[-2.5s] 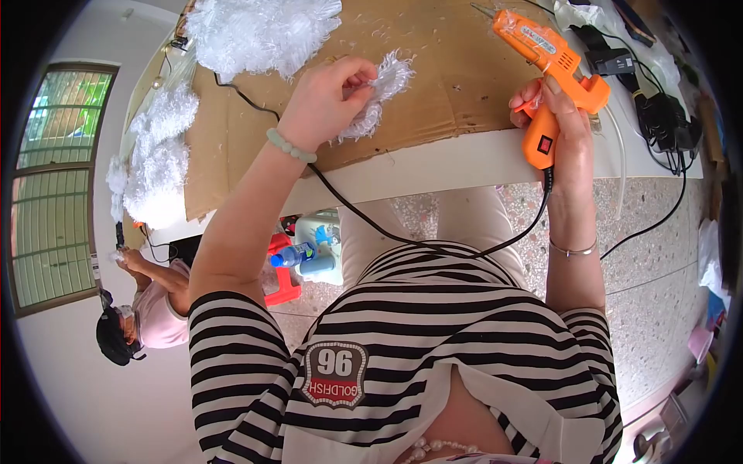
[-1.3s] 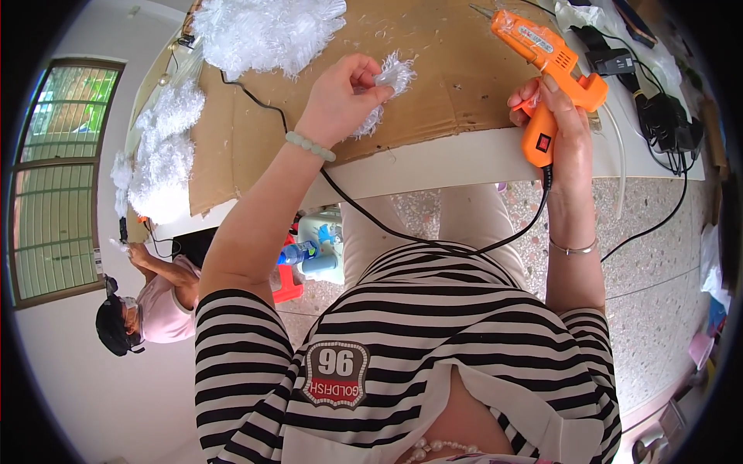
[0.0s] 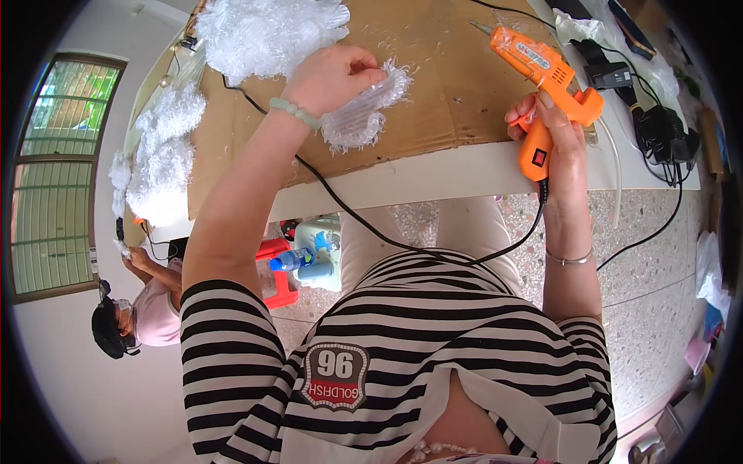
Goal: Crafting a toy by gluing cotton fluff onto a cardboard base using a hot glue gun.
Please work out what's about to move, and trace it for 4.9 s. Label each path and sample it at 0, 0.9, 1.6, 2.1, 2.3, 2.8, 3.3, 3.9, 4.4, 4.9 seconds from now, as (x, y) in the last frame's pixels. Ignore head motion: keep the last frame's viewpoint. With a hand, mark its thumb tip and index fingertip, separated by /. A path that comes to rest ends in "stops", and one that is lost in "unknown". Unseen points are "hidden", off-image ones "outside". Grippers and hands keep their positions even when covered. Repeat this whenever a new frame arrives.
orange hot glue gun: (550, 87) (552, 91) (550, 82) (554, 84) (551, 82) (554, 82) (552, 81) (549, 81) (524, 82) (425, 77)
folded white fluffy fabric piece: (365, 109) (381, 101) (373, 99) (274, 114) (200, 147) (191, 170) stops
left hand: (375, 77)/(368, 69) (374, 91)/(378, 86) (379, 119)/(357, 84) (274, 94)/(267, 84) (195, 126)/(197, 125) (159, 155)/(168, 147) (120, 135)/(129, 128) (211, 151)/(220, 149) (218, 114)/(228, 110) (256, 48)/(274, 40)
right hand: (545, 98)/(529, 108) (555, 95)/(539, 101) (546, 97)/(533, 94) (557, 95)/(542, 96) (557, 94)/(541, 97) (560, 94)/(545, 96) (560, 94)/(545, 94) (559, 95)/(543, 101) (518, 93)/(506, 99) (455, 101)/(460, 71)

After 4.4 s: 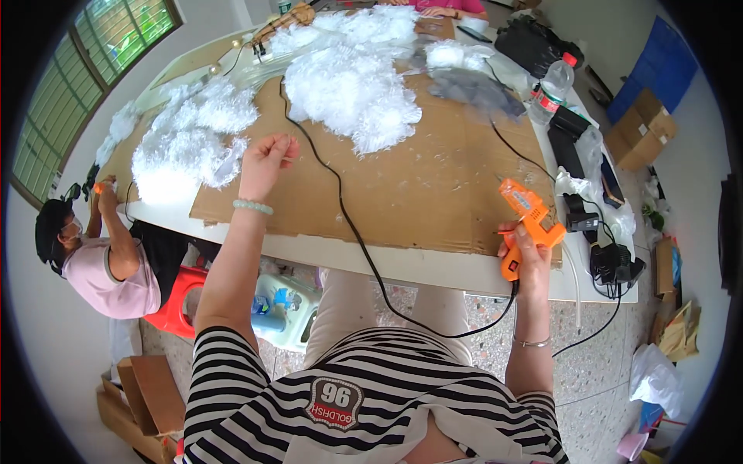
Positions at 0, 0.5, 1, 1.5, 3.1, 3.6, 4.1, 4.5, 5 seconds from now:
orange hot glue gun: (531, 220) (465, 195) (446, 219) stops
left hand: (282, 137)/(290, 139) (364, 110)/(377, 112) (412, 155)/(416, 175) (403, 153)/(408, 174) (413, 160)/(410, 186) (398, 147)/(411, 146) (413, 161)/(415, 142) (390, 138)/(393, 139) (354, 129)/(358, 118)
right hand: (522, 226)/(511, 228) (472, 219)/(484, 198) (445, 199)/(449, 175) (423, 168)/(420, 161) (425, 166)/(435, 166) (436, 146)/(430, 153) (430, 139)/(415, 158) (401, 199)/(404, 206) (477, 244)/(478, 199)

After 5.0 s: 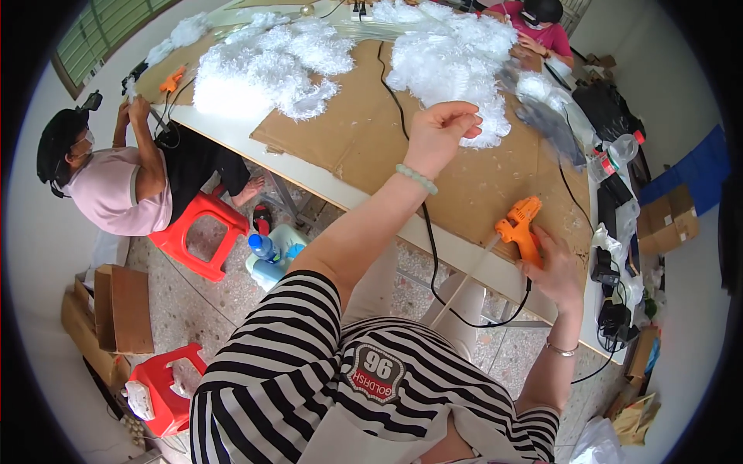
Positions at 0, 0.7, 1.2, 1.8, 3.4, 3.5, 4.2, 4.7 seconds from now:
left hand: (469, 120)/(474, 112) (238, 249)/(243, 253) (400, 199)/(411, 206) (478, 276)/(484, 259) (479, 381)/(484, 334) (479, 395)/(486, 332) (489, 400)/(496, 341) (508, 253)/(504, 279)
right hand: (526, 261)/(540, 224) (538, 243)/(546, 230) (555, 259)/(566, 249) (502, 301)/(513, 295) (489, 428)/(507, 420) (486, 432)/(507, 424) (494, 421)/(513, 423) (519, 337)/(525, 329)

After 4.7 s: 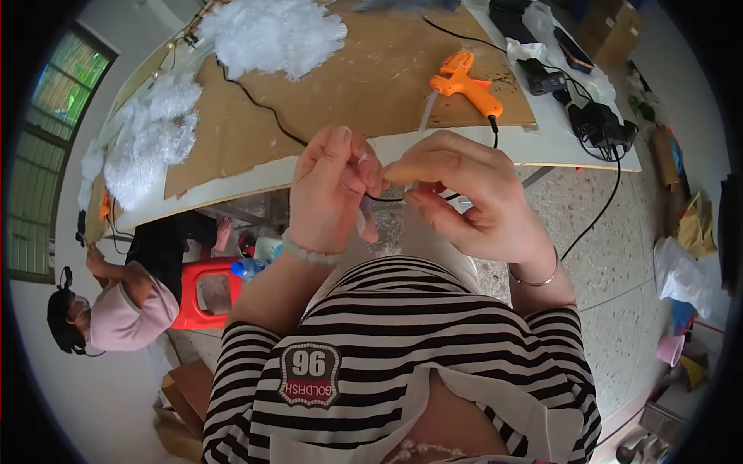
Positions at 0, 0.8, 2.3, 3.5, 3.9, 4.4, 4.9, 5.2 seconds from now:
white ribbed two-lobed fabric piece: hidden hidden hidden (297, 38) (328, 64) (343, 93) (341, 81) (328, 85)
left hand: (334, 128)/(358, 153) (369, 158)/(376, 186) (401, 179)/(405, 195) (273, 14)/(276, 14) (301, 22)/(311, 17) (301, 87)/(299, 75) (346, 83)/(332, 73) (317, 69)/(317, 68)
right hand: (405, 200)/(397, 187) (396, 164)/(385, 158) (441, 120)/(433, 113) (440, 125)/(420, 102) (360, 76)/(348, 38) (365, 74)/(360, 61) (344, 52)/(341, 48) (372, 71)/(365, 48)

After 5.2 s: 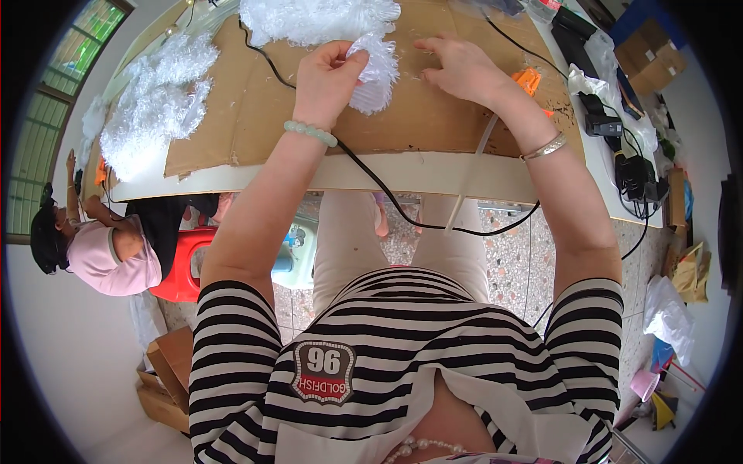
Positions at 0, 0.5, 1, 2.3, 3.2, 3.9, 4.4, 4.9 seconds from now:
white ribbed two-lobed fabric piece: (373, 73) (398, 84) (394, 88) (397, 100) stops
clear plastic sheet: hidden hidden hidden (479, 26) (460, 74) (411, 96) stops
left hand: (364, 53)/(364, 51) (366, 87)/(371, 64) (362, 111)/(361, 107) (366, 45)/(372, 37) (353, 82)/(365, 73) (354, 87)/(360, 75) (348, 79)/(349, 65) (348, 82)/(353, 66)
right hand: (426, 67)/(422, 38) (485, 74)/(465, 51) (444, 95)/(444, 90) (460, 10)/(458, 8) (465, 65)/(454, 58) (451, 101)/(429, 96) (454, 95)/(432, 90) (447, 100)/(422, 92)

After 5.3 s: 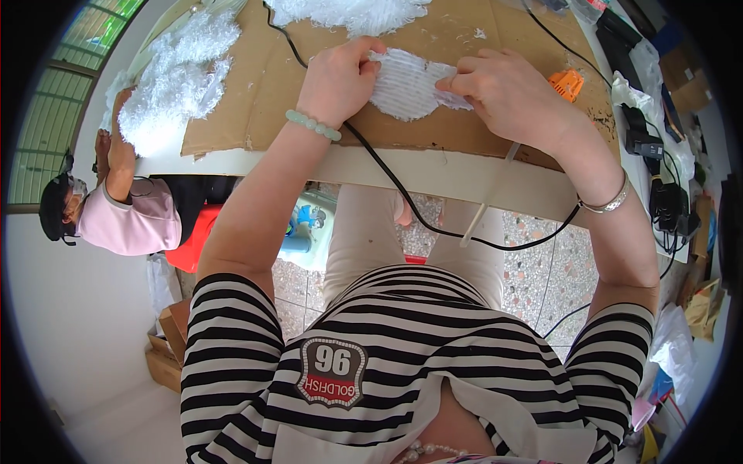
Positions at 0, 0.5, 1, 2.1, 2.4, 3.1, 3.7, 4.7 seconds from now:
orange hot glue gun: (565, 88) (565, 88) (565, 88) (565, 88) (565, 88) (565, 88) (565, 88) (599, 83)
left hand: (373, 63)/(380, 52) (360, 58)/(364, 48) (322, 26)/(324, 23) (388, 94)/(391, 84) (384, 97)/(390, 90) (424, 132)/(431, 104) stops
right hand: (476, 94)/(451, 85) (467, 95)/(439, 88) (463, 93)/(436, 87) (469, 125)/(440, 115) (481, 118)/(451, 105) (515, 93)/(484, 80) (532, 73)/(499, 53) (612, 113)/(610, 92)

